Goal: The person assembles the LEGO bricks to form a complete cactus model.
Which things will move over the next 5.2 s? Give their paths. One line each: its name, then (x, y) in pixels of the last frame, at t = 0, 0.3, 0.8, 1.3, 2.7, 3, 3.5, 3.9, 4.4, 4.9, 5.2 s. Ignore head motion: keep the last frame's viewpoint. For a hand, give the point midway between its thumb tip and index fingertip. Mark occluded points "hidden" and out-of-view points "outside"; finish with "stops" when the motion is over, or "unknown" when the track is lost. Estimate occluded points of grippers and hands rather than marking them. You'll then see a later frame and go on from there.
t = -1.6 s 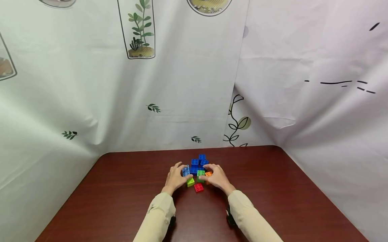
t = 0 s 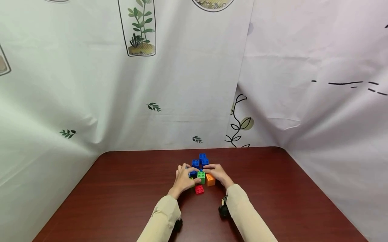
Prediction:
green square brick: (201, 177) (201, 177) (201, 178) (199, 175) (200, 186) (198, 180) (196, 176) (196, 176) (198, 177) (201, 187) (200, 188)
long dark blue brick: (195, 174) (194, 174) (194, 174) (202, 170) (205, 166) (205, 166) (207, 165) (207, 165) (207, 165) (208, 167) (207, 170)
lime green square brick: (191, 185) (191, 185) (191, 185) (191, 185) (191, 183) (190, 180) (189, 177) stops
left hand: (198, 178) (198, 178) (197, 178) (195, 176) (196, 187) (194, 182) (193, 179) (192, 178) (194, 179) (197, 189) (196, 189)
right hand: (201, 171) (200, 172) (201, 172) (203, 170) (209, 163) (209, 163) (210, 163) (211, 163) (211, 163) (210, 164) (209, 167)

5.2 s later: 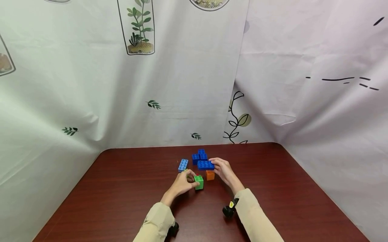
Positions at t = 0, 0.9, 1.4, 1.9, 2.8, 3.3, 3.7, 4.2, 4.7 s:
long dark blue brick: (206, 165) (204, 173) (204, 175) (203, 175) (201, 176) stops
right hand: (207, 162) (204, 169) (204, 170) (202, 171) (198, 174) stops

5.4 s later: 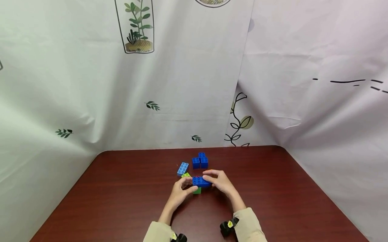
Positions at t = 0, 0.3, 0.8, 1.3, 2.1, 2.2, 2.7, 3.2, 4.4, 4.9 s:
left hand: (193, 185) (193, 185) (193, 185) (193, 184) (193, 185) (193, 185) (190, 182) (181, 179) (183, 181) (180, 175)
right hand: (201, 177) (210, 173) (209, 171) (208, 171) (203, 180) stops

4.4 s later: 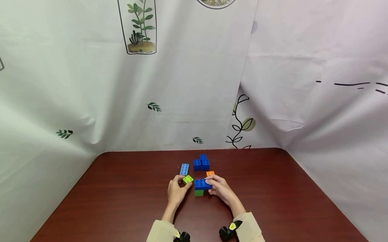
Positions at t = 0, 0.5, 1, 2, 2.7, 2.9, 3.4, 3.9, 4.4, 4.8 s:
lime green square brick: (188, 179) (185, 176) (195, 176) (199, 179) stops
left hand: (184, 183) (182, 177) (193, 177) (198, 180) stops

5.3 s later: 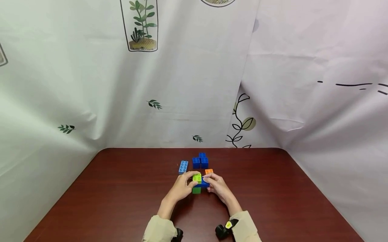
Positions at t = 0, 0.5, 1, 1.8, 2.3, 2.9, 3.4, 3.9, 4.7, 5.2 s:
left hand: (196, 180) (197, 179) (195, 179) (190, 179) (176, 175) (182, 170) (181, 170) (180, 170) (179, 170) (183, 173)

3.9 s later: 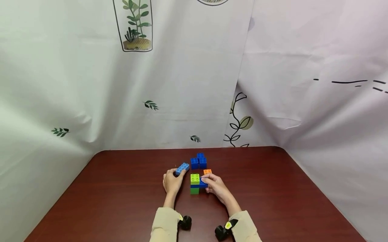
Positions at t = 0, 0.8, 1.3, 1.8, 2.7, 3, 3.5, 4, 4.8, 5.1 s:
long light blue brick: (182, 169) (182, 169) (186, 171) (185, 172) (186, 170) (188, 171) (189, 173) stops
left hand: (178, 171) (177, 172) (181, 174) (180, 175) (181, 171) (183, 172) (185, 172) (187, 174) stops

